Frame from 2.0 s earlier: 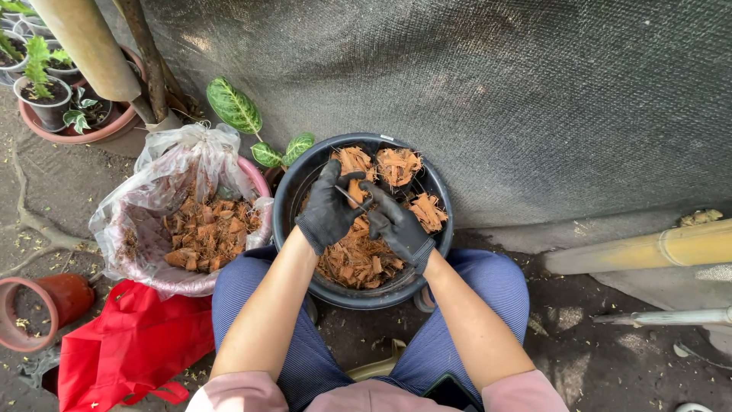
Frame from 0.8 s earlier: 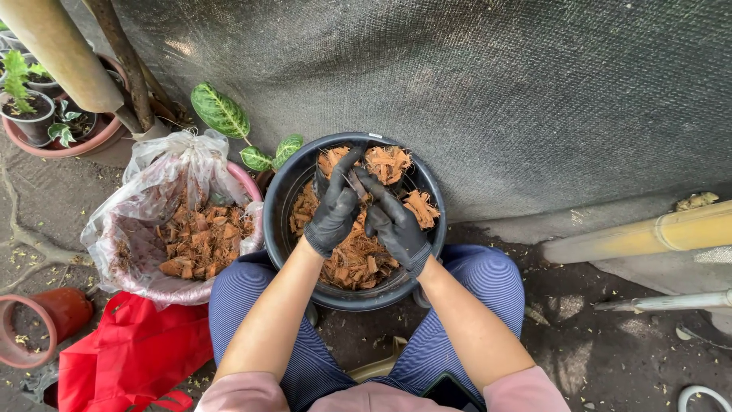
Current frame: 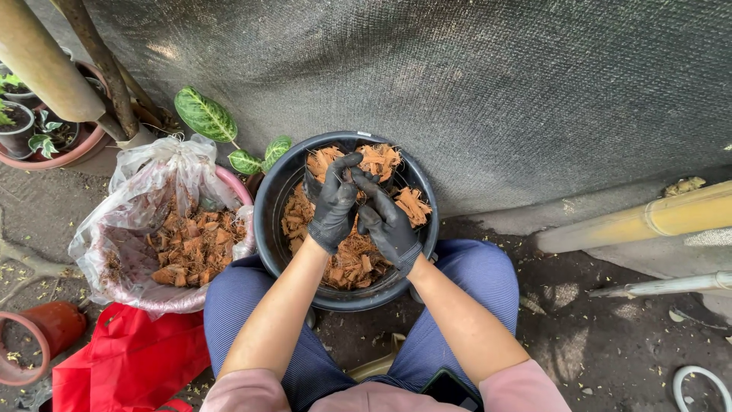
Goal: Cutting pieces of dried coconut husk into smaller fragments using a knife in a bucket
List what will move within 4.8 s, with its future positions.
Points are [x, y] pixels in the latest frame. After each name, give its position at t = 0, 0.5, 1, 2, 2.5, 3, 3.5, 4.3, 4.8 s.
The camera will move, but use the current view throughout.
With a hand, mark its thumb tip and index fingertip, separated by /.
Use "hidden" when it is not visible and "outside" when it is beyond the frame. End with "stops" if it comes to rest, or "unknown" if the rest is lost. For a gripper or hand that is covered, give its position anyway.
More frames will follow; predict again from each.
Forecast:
red-handled knife: [359, 197] [365, 199] [361, 197] [360, 190] [370, 195] [403, 183] [384, 183] [375, 191] [366, 194]
brown coconut husk piece: [356, 192] [361, 196] [358, 193] [361, 191] [365, 191] [343, 175] [344, 176] [353, 187] [339, 180]
left hand: [347, 183]/[357, 157] [352, 176]/[361, 164] [348, 166]/[359, 157] [339, 166]/[356, 168] [362, 179]/[363, 169] [349, 179]/[349, 157] [350, 170]/[349, 165] [364, 182]/[363, 171] [350, 177]/[346, 169]
right hand: [362, 207]/[357, 181] [359, 203]/[360, 177] [362, 206]/[359, 178] [362, 195]/[359, 176] [370, 194]/[370, 179] [399, 174]/[393, 164] [377, 181]/[374, 169] [374, 177]/[367, 167] [364, 186]/[357, 166]

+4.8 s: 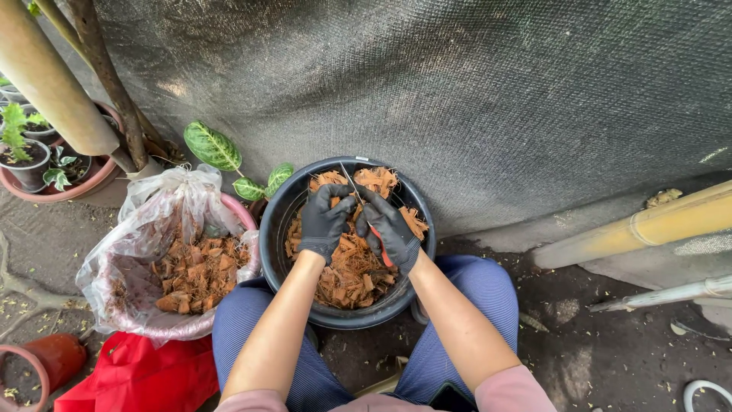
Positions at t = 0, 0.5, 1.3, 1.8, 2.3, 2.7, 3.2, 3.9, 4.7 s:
brown coconut husk piece: [341, 204] [350, 205] [334, 204] [350, 196] [356, 198] [355, 195] [359, 199] stops
left hand: [351, 200]/[347, 193] [360, 199]/[355, 198] [319, 173]/[343, 179] [333, 182]/[345, 175] [329, 173]/[360, 163] [342, 181]/[354, 163] [350, 182]/[361, 167] [350, 174]/[371, 177] [343, 178]/[351, 178]

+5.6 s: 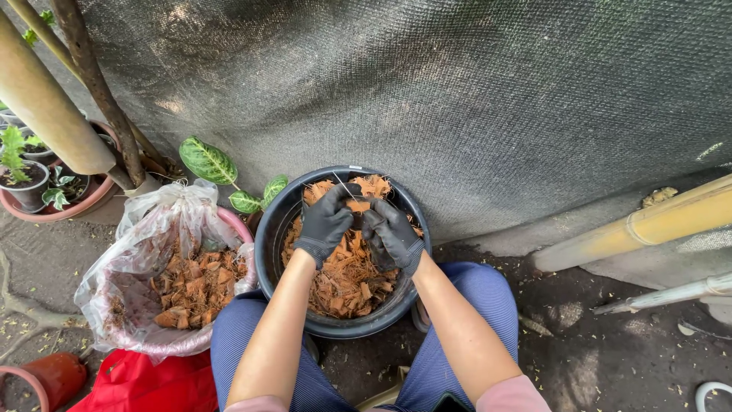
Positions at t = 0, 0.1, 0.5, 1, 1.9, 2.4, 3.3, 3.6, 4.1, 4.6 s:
red-handled knife: [361, 207] [362, 208] [374, 208] [379, 205] [360, 210] [368, 216] [356, 222] [358, 221] [367, 224] [337, 225]
brown coconut husk piece: [357, 206] [357, 207] [361, 199] [367, 206] [352, 203] [357, 208] [346, 214] [348, 211] [341, 223] [336, 221]
left hand: [347, 215]/[356, 188] [341, 217]/[354, 187] [351, 204]/[347, 191] [343, 203]/[345, 202] [351, 206]/[343, 202] [354, 210]/[346, 214] [341, 206]/[337, 209] [349, 213]/[345, 211] [341, 215]/[333, 221] [302, 189]/[349, 189]
right hand: [366, 210]/[362, 202] [366, 210]/[360, 205] [372, 204]/[370, 194] [378, 201]/[375, 191] [364, 210]/[359, 199] [367, 205]/[362, 198] [353, 217]/[344, 203] [357, 214]/[350, 206] [364, 214]/[361, 207] [344, 226]/[335, 206]

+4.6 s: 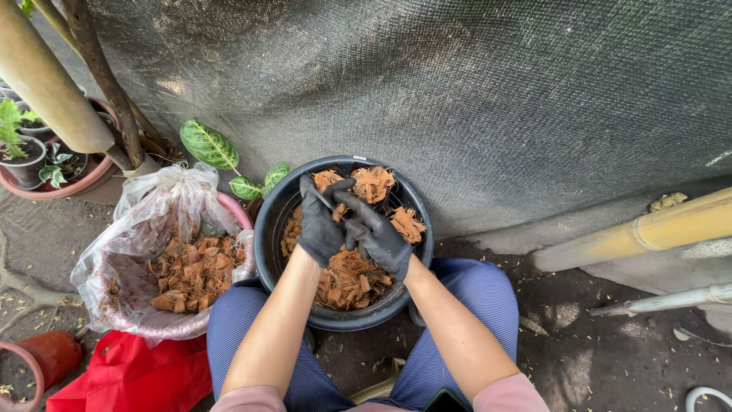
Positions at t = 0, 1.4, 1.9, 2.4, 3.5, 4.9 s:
red-handled knife: [340, 216] [352, 216] [344, 217] [345, 213] [352, 207] [342, 216]
left hand: [305, 178]/[353, 180] [319, 173]/[348, 170] [333, 182]/[345, 168] [327, 177]/[346, 169] [349, 189]/[347, 180] [336, 192]/[343, 185]
right hand: [347, 218]/[339, 197] [353, 212]/[344, 196] [345, 215]/[341, 194] [343, 216]/[343, 196] [355, 211]/[358, 192] [348, 219]/[336, 204]

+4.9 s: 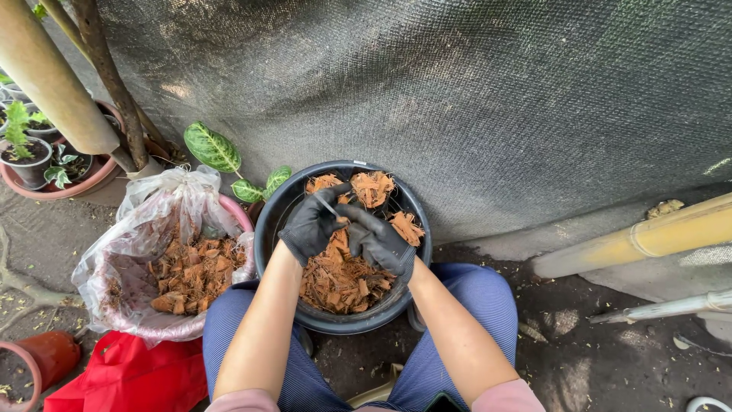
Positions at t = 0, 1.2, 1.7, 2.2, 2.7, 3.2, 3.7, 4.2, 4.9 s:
red-handled knife: [344, 220] [356, 216] [354, 214] [355, 214] [356, 217] [368, 207] [357, 214] [357, 220] [361, 222]
brown coconut husk piece: [342, 204] [347, 206] [350, 207] [350, 207] [350, 213] [356, 198] [345, 206] [345, 214] hidden
left hand: [338, 197]/[346, 189] [341, 190]/[340, 181] [342, 193]/[345, 177] [337, 193]/[337, 181] [333, 194]/[340, 186] [357, 199]/[351, 183] [354, 212]/[345, 190] [336, 221]/[345, 190] [331, 241]/[322, 215]
right hand: [350, 223]/[338, 208] [359, 214]/[351, 194] [356, 214]/[352, 195] [355, 213]/[348, 197] [357, 216]/[354, 196] [364, 205]/[362, 188] [359, 210]/[356, 198] [357, 217]/[354, 207] [363, 225]/[358, 212]

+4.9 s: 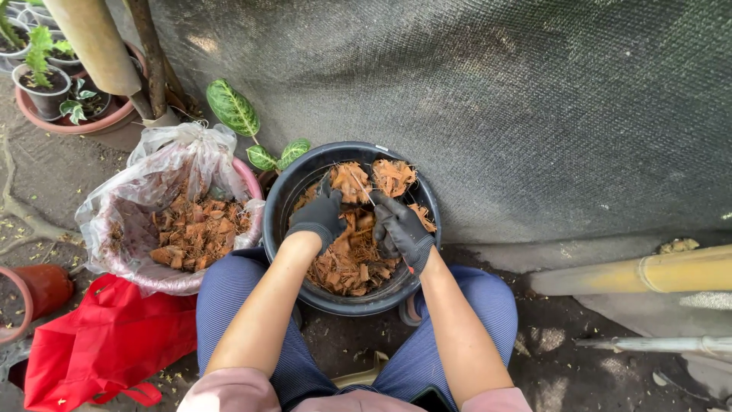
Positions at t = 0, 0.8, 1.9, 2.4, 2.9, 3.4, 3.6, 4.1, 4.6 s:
red-handled knife: [376, 206] [397, 207] [487, 272] [484, 270] [432, 240] [416, 212] [401, 216] [396, 216] [395, 218]
brown coconut husk chunk: hidden hidden hidden [285, 158] [414, 217] [410, 201] [400, 210] [384, 223] [384, 227]
left hand: [342, 220]/[336, 193] [354, 227]/[344, 218] [245, 182]/[251, 162] [282, 160]/[283, 156] [415, 216]/[412, 197] [403, 190]/[403, 186] [404, 196]/[411, 185] [391, 192]/[405, 181] [396, 197]/[408, 190]
right hand: [378, 208]/[374, 196] [391, 195]/[388, 184] [489, 268]/[483, 244] [486, 270]/[486, 250] [435, 233]/[431, 213] [419, 215]/[416, 196] [404, 223]/[402, 204] [401, 223]/[400, 197] [397, 221]/[392, 203]

